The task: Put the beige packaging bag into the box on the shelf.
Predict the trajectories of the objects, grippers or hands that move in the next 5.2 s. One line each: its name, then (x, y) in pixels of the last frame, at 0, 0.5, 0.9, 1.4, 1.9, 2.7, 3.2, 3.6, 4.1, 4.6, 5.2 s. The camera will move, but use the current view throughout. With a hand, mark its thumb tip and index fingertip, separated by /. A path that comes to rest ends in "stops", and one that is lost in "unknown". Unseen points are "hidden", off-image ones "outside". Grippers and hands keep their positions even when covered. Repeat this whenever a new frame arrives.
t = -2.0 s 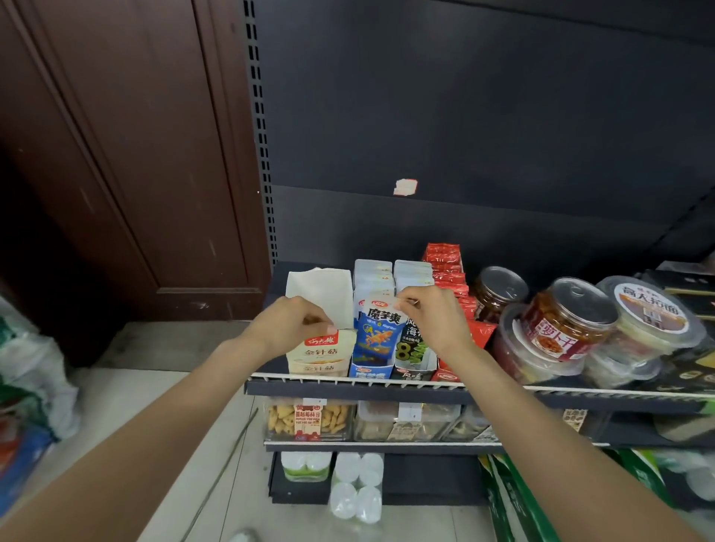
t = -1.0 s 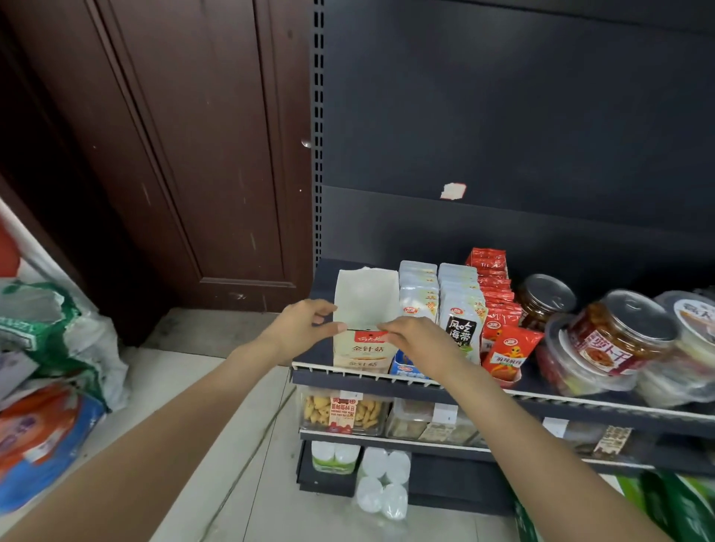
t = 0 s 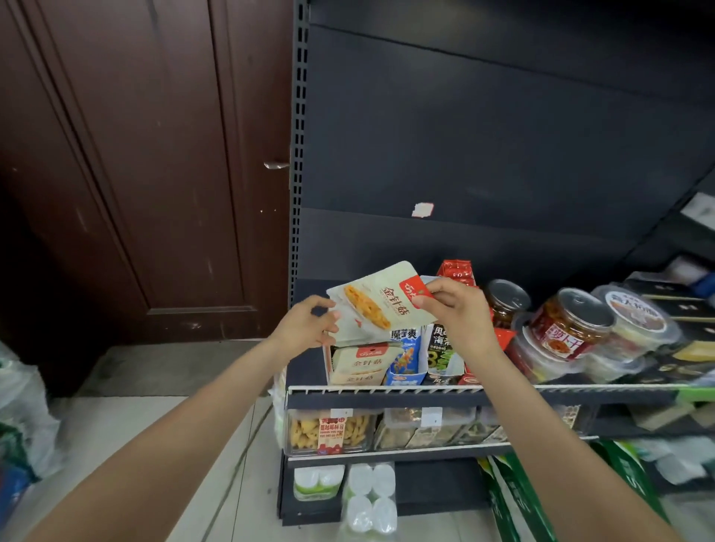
beige enoki mushroom pouch: (380, 304) (386, 295) (385, 292) (384, 294) (371, 306) (354, 316) (356, 315) (356, 313) (356, 309) (360, 314) (364, 321)
beige enoki mushroom pouch: hidden hidden hidden hidden hidden hidden hidden hidden (364, 334) (355, 305) (333, 284)
left hand: (342, 310)/(337, 304) (338, 299)/(346, 283) (335, 309)/(342, 247) (337, 313)/(340, 286) (331, 307)/(334, 285) (334, 307)/(337, 287) (346, 342)/(348, 323) (340, 345)/(348, 332) (341, 326)/(338, 324) (331, 290)/(323, 294) (297, 264)/(299, 264)
right hand: (413, 298)/(413, 299) (446, 303)/(435, 287) (430, 317)/(436, 271) (435, 294)/(423, 283) (395, 284)/(390, 281) (364, 288)/(368, 288) (374, 292)/(368, 290) (376, 290)/(369, 289) (377, 289)/(367, 287) (375, 289)/(370, 288) (377, 287)/(372, 273)

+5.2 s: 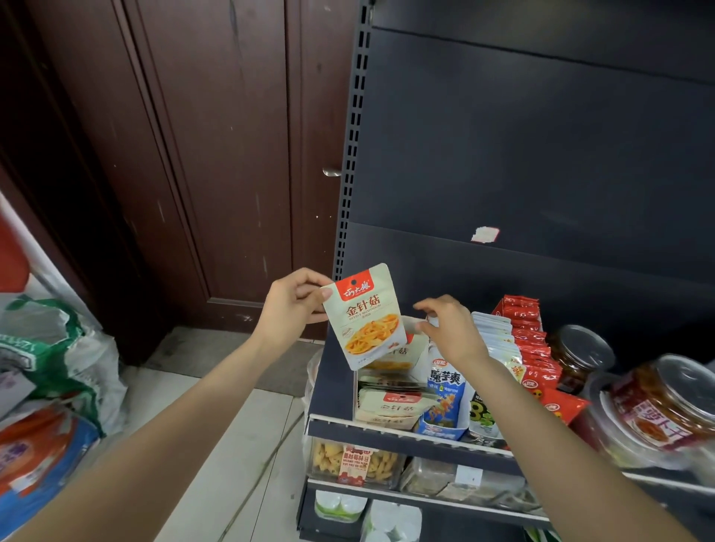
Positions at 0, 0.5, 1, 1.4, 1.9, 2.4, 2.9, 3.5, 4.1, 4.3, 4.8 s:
beige enoki mushroom pouch: (399, 356) hidden hidden hidden hidden hidden (394, 380) (398, 352) hidden hidden hidden
beige enoki mushroom pouch: (365, 316) (369, 325) (389, 306) (399, 312) (378, 324) (326, 334) (323, 327) (338, 320) (391, 337) (393, 346) (390, 348)
left hand: (329, 289)/(331, 289) (325, 283)/(325, 286) (324, 287)/(336, 275) (340, 338)/(340, 263) (317, 314)/(332, 292) (293, 300)/(302, 297) (286, 298)/(294, 294) (298, 288)/(305, 285) (376, 305)/(381, 302) (383, 335)/(393, 327) (382, 323)/(382, 307)
right hand: (418, 321)/(415, 303) (418, 325)/(410, 348) (428, 330)/(439, 295) (429, 348)/(449, 284) (414, 356)/(414, 316) (418, 385)/(406, 366) (409, 366)/(399, 365) (420, 332)/(413, 332) (423, 327)/(413, 324) (418, 324)/(411, 321) (415, 332)/(411, 331)

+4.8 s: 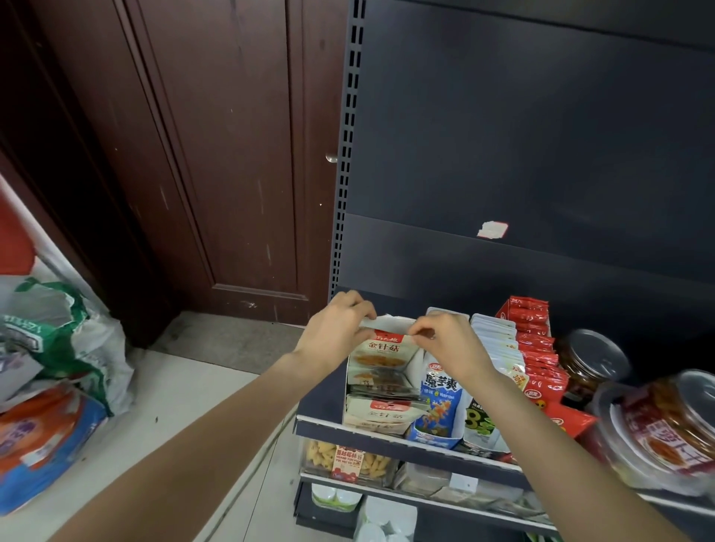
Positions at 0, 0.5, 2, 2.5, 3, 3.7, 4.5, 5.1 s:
beige enoki mushroom pouch: (382, 351) (386, 345) (384, 360) (377, 356) (377, 356) (377, 356) (377, 356) (385, 368)
beige enoki mushroom pouch: hidden hidden (356, 320) (340, 302) (355, 308) (351, 310) (319, 326) (316, 317)
left hand: (373, 325)/(375, 308) (368, 372)/(373, 357) (321, 291)/(333, 288) (290, 278)/(298, 276) (284, 284)/(302, 256) (271, 307)/(307, 272) (287, 301)/(298, 293) (286, 292)/(294, 279)
right hand: (409, 335)/(405, 333) (413, 321)/(412, 320) (410, 328)/(412, 308) (418, 305)/(389, 336) (395, 361)/(418, 293) (412, 335)/(415, 301) (391, 385)/(380, 370) (395, 359)/(392, 357)

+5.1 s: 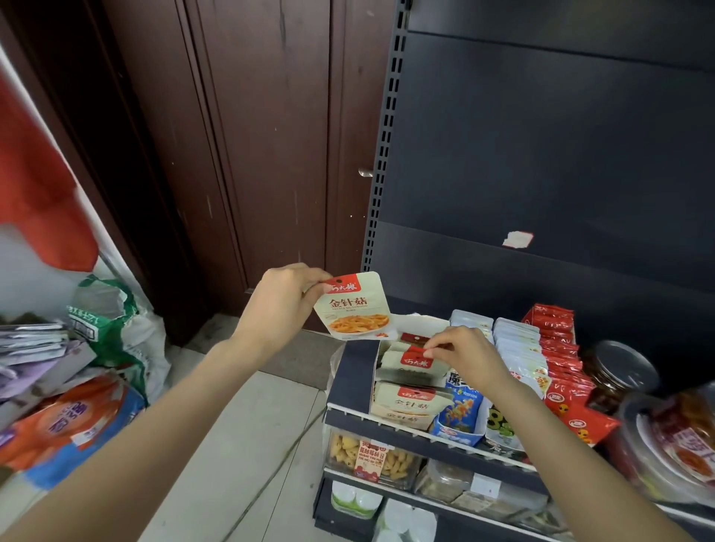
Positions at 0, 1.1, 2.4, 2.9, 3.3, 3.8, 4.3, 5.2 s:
beige enoki mushroom pouch: (353, 306) (417, 312) (414, 343) (411, 344) (415, 340) (412, 344) (409, 349) hidden
beige enoki mushroom pouch: hidden hidden hidden hidden (414, 366) (406, 331) (370, 282) (379, 311)
left hand: (328, 282)/(335, 272) (400, 278)/(405, 273) (403, 373)/(407, 368) (376, 380)/(394, 372) (388, 353)/(391, 349) (373, 302)/(375, 309) (326, 264)/(329, 268) (324, 300)/(322, 241)
right hand: (422, 353)/(419, 352) (431, 320)/(424, 314) (440, 323)/(440, 323) (442, 325)/(441, 325) (441, 325)/(441, 324) (442, 322)/(439, 323) (437, 336)/(436, 316) (431, 345)/(444, 288)

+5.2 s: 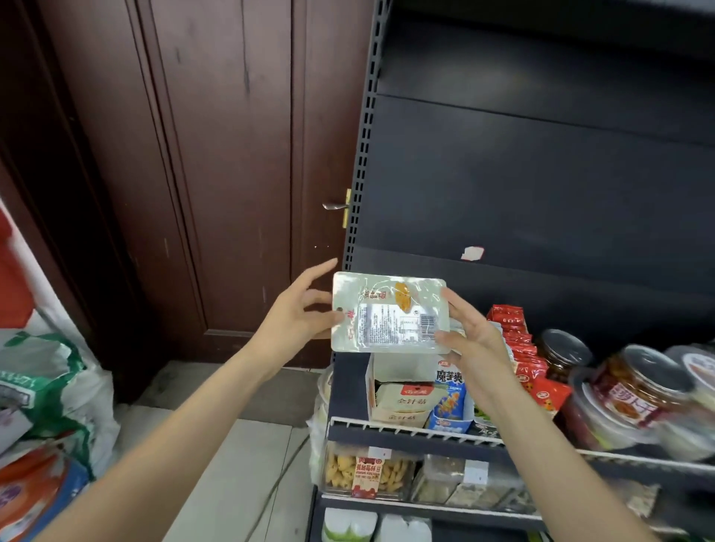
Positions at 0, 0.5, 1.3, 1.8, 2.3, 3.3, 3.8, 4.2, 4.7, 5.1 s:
beige enoki mushroom pouch: hidden hidden hidden (403, 371) (409, 365) (407, 358) (400, 359) (396, 363) (397, 356) (409, 358)
beige enoki mushroom pouch: (390, 313) (387, 320) (353, 332) (360, 326) (358, 322) (356, 324) (356, 324) (354, 325) (346, 318) (374, 314)
left hand: (345, 308)/(338, 258) (333, 314)/(344, 275) (331, 311)/(335, 316) (338, 306)/(338, 310) (337, 302)/(337, 304) (335, 304)/(337, 304) (335, 304)/(337, 304) (333, 305)/(334, 305) (324, 300)/(326, 298) (350, 289)/(354, 294)
right hand: (433, 336)/(437, 289) (437, 334)/(445, 291) (423, 372)/(416, 363) (415, 362)/(411, 363) (417, 357)/(422, 347) (410, 358)/(420, 364) (412, 363)/(401, 365) (406, 379)/(398, 366) (405, 364)/(406, 364) (414, 337)/(411, 322)

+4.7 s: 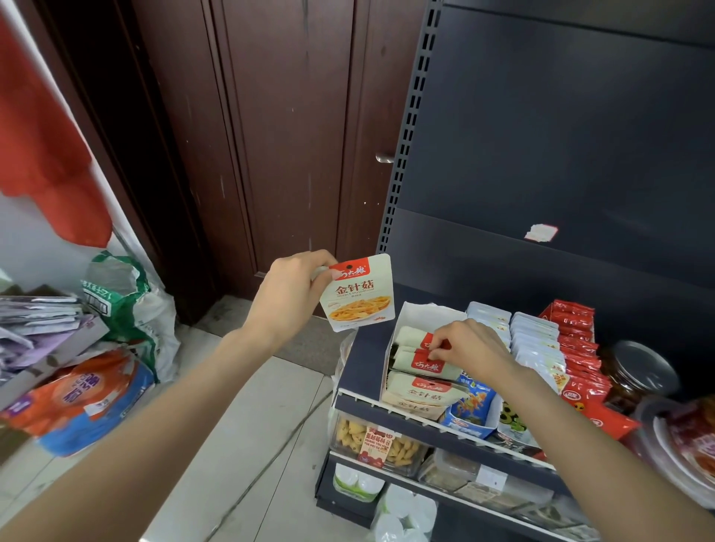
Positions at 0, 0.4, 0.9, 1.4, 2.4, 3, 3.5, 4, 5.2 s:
beige enoki mushroom pouch: (418, 341) (431, 347) (431, 346) (444, 325) hidden hidden hidden hidden hidden
beige enoki mushroom pouch: (357, 293) (387, 296) (428, 298) (424, 344) (428, 335) (425, 339) stops
beige enoki mushroom pouch: hidden hidden hidden hidden hidden (418, 318) (396, 293) (392, 280) (391, 279)
left hand: (335, 269)/(339, 267) (363, 262)/(367, 268) (408, 273)/(413, 270) (408, 322)/(414, 317) (409, 357)/(414, 345) (386, 281)/(399, 281) (369, 256)/(379, 253) (363, 246)/(374, 243) (356, 245)/(369, 243)
right hand: (425, 352)/(427, 352) (442, 324)/(441, 306) (452, 324)/(443, 315) (452, 325)/(445, 321) (453, 319)/(442, 304) (450, 319)/(444, 314) (458, 318)/(441, 307) (452, 316)/(453, 313) (452, 313)/(452, 307)

